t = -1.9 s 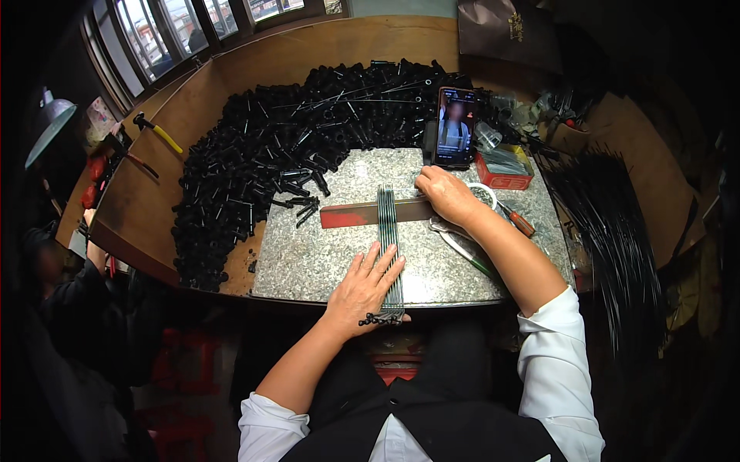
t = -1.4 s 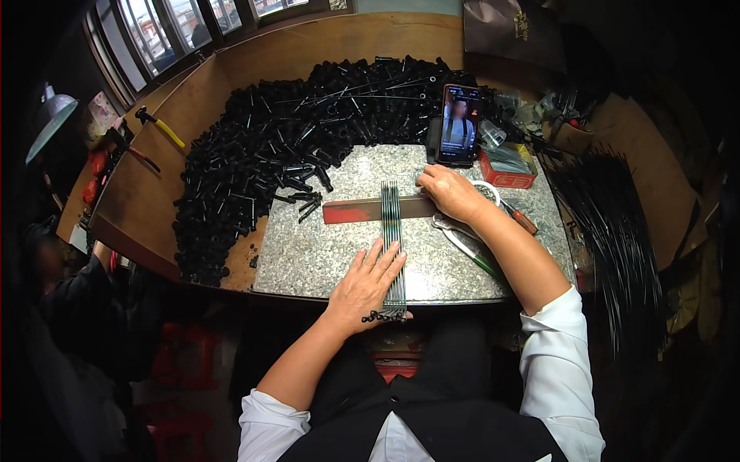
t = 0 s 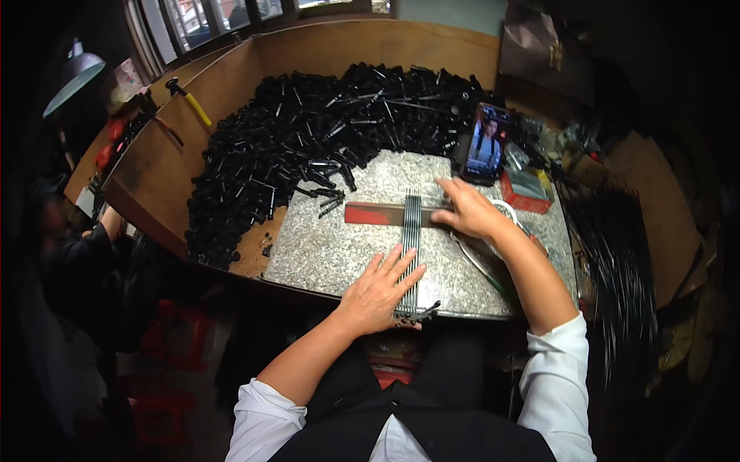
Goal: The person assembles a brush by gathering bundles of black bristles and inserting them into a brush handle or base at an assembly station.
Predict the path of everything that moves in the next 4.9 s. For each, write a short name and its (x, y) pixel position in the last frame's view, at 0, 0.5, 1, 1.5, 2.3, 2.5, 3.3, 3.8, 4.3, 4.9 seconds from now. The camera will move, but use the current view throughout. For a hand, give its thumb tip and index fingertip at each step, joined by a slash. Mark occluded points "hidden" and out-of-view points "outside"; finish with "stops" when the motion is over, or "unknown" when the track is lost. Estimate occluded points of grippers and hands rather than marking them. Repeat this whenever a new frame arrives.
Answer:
left hand: (417, 326)/(422, 265) (422, 325)/(423, 267) (418, 324)/(426, 266) (405, 316)/(425, 268) (418, 322)/(422, 267) (415, 320)/(419, 267) unknown
right hand: (435, 216)/(437, 182) (441, 220)/(447, 188) (537, 191)/(536, 186) (536, 194)/(539, 184) (447, 206)/(442, 200) (447, 205)/(443, 200) (445, 206)/(440, 197) (452, 204)/(449, 201) (449, 204)/(446, 201) (441, 201)/(438, 196)

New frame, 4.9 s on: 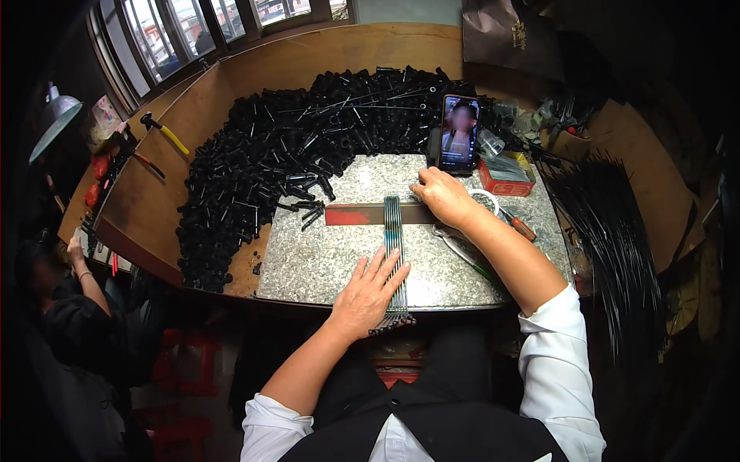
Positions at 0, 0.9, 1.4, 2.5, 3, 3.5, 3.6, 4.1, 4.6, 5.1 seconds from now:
bundle of thin black rods: (394, 253) (394, 253) (394, 253) (394, 253) (394, 273) (389, 295) (389, 296) (387, 286) (384, 281) (382, 281)
right hand: (422, 195)/(418, 190) (420, 195)/(415, 190) (455, 182)/(442, 171) (530, 172)/(528, 171) (508, 238)/(494, 217) (491, 304)/(468, 288) (488, 301)/(465, 285) (492, 294)/(461, 285) (490, 291)/(472, 283) (488, 305)/(459, 289)

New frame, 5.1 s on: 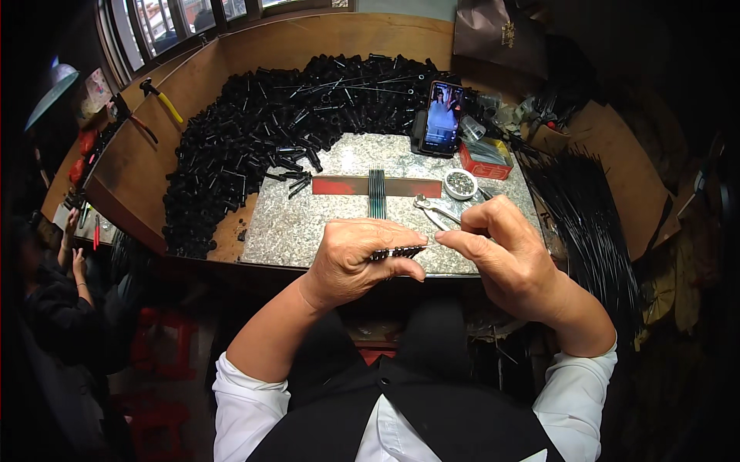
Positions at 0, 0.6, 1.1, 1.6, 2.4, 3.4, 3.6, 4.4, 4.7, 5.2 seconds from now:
bundle of thin black rods: (377, 215) (381, 220) (399, 236) (386, 233) (426, 227) (385, 286) (382, 294) (385, 309) (386, 309) (380, 304)
left hand: (421, 281)/(424, 240) (408, 300)/(408, 259) (389, 286)/(397, 238) (395, 211)/(389, 214) (365, 266)/(385, 272) (360, 244)/(356, 236) (397, 242)/(394, 200) (362, 309)/(337, 202) (351, 261)/(343, 238) (357, 257)/(364, 251)
right hand: (471, 252)/(446, 230) (402, 281)/(394, 257) (426, 191)/(431, 179) unknown

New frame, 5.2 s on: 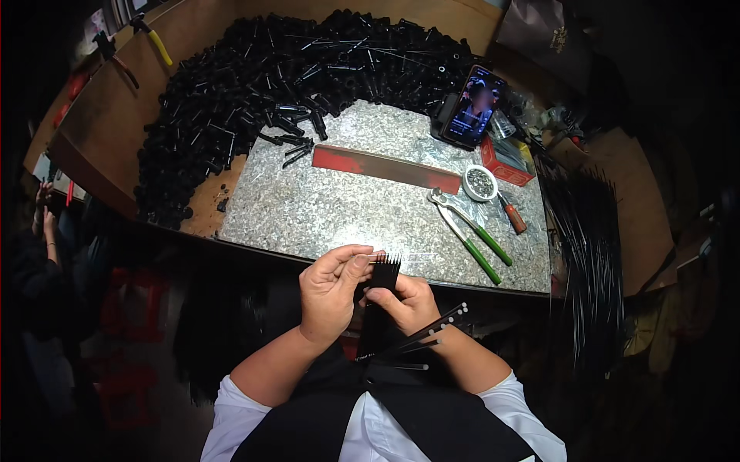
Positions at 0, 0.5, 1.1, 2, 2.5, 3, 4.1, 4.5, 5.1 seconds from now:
small black plastic stem cap: hidden hidden hidden (221, 158) (331, 221) (352, 230) (370, 233) (372, 233) (376, 237)
left hand: (360, 256)/(367, 248) (365, 260)/(369, 263) (281, 197)/(285, 202) (223, 169)/(217, 162) (325, 219)/(330, 199) (347, 226)/(353, 208) (365, 231)/(375, 210) (367, 232)/(375, 210) (372, 234)/(382, 216)
right hand: (370, 291)/(365, 291) (372, 289)/(366, 288) (377, 284)/(371, 293) (370, 285)/(367, 292) (371, 281)/(367, 288) (372, 278)/(364, 287) stops

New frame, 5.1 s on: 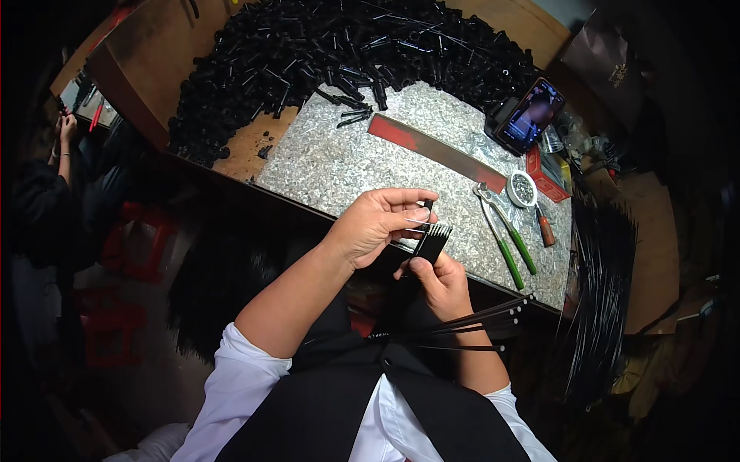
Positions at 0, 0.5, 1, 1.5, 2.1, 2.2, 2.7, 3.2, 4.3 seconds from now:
small black plastic stem cap: (425, 216) (432, 217) (421, 218) (418, 226) (415, 223) (415, 221) (406, 219) (403, 221) (406, 225)
left hand: (424, 212)/(434, 197) (413, 207)/(430, 213) (418, 239)/(425, 218) (410, 243)/(422, 227) (406, 240)/(415, 233) (408, 238)/(417, 230) (394, 227)/(412, 228) (389, 224)/(409, 228) (395, 228)/(417, 229)
right hand: (414, 260)/(403, 263) (416, 259)/(406, 262) (406, 265)/(404, 259) (403, 272)/(401, 267) (398, 272)/(402, 269) (399, 271)/(401, 269) (396, 268)/(391, 272) stops

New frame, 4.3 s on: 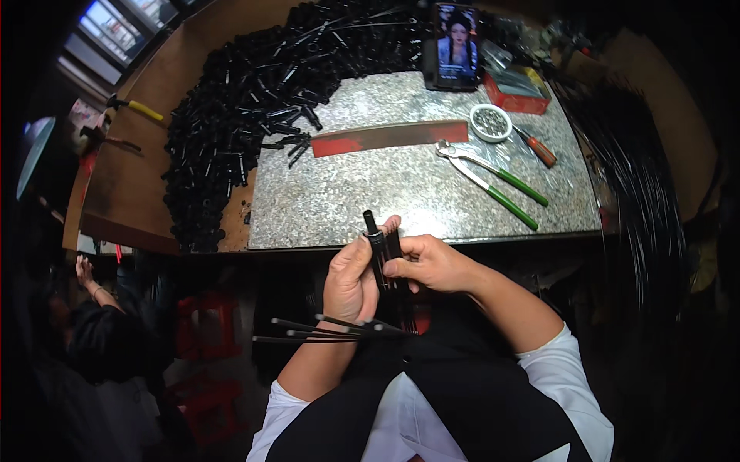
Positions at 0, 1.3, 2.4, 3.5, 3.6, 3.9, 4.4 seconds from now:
bundle of thin black rods: (395, 291) (379, 273) (390, 290) (387, 287) (386, 287) (379, 292) (372, 297)
small black plastic stem cap: (372, 226) (379, 216) (389, 226) hidden hidden hidden hidden
black plastic flanged sleeve: hidden hidden (375, 194) (374, 199) (374, 199) (367, 198) (353, 208)
left hand: (357, 236)/(386, 224) (365, 229)/(396, 214) (375, 235)/(408, 226) (365, 231)/(398, 235) (364, 232)/(397, 236) (359, 234)/(391, 234) (342, 247)/(371, 220)
right hand: (382, 267)/(386, 275) (329, 119)/(321, 118) (369, 190)/(373, 168) (386, 249)/(377, 220) (383, 252)/(375, 225) (380, 246)/(377, 222) (368, 254)/(380, 268)

